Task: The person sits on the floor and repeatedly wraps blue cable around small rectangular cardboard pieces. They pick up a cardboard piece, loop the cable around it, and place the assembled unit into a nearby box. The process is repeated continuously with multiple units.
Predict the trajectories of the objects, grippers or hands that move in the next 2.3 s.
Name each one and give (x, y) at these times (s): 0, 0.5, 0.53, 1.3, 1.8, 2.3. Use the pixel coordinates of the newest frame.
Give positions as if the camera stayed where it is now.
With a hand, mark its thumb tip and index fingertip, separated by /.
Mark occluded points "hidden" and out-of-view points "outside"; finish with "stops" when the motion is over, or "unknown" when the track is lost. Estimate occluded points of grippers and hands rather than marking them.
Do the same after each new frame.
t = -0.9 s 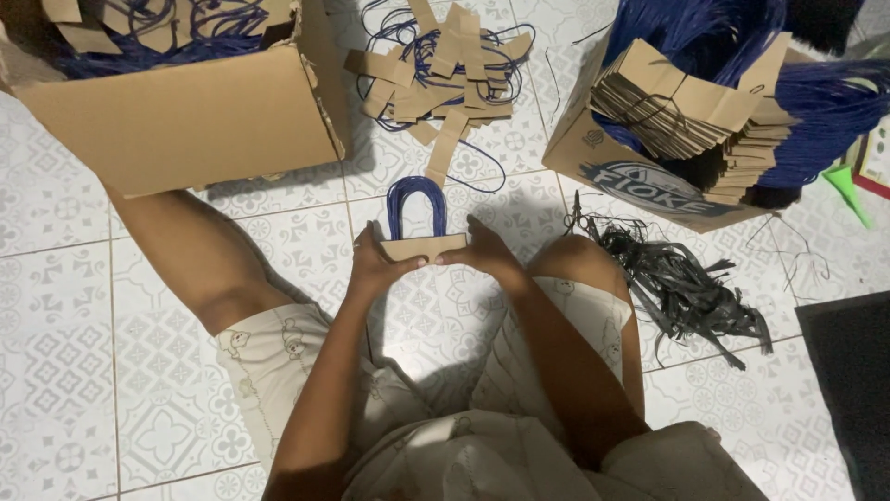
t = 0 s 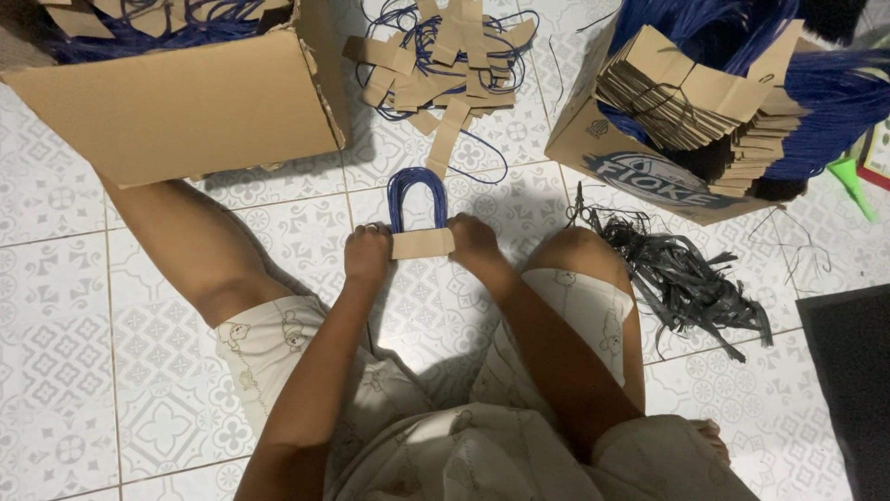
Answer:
single cardboard strip with blue cord loop: (449, 141) (448, 143) (447, 143) (447, 245) (420, 254) (409, 253)
left hand: (384, 251)/(381, 231) (446, 280)/(437, 229) (445, 281)/(437, 230) (451, 239)/(422, 194) (389, 245)/(385, 243) (400, 251)/(389, 247)
right hand: (452, 260)/(449, 229) (487, 194)/(488, 180) (488, 195)/(489, 182) (497, 204)/(488, 202) (449, 252)/(450, 233) (439, 238)/(443, 238)

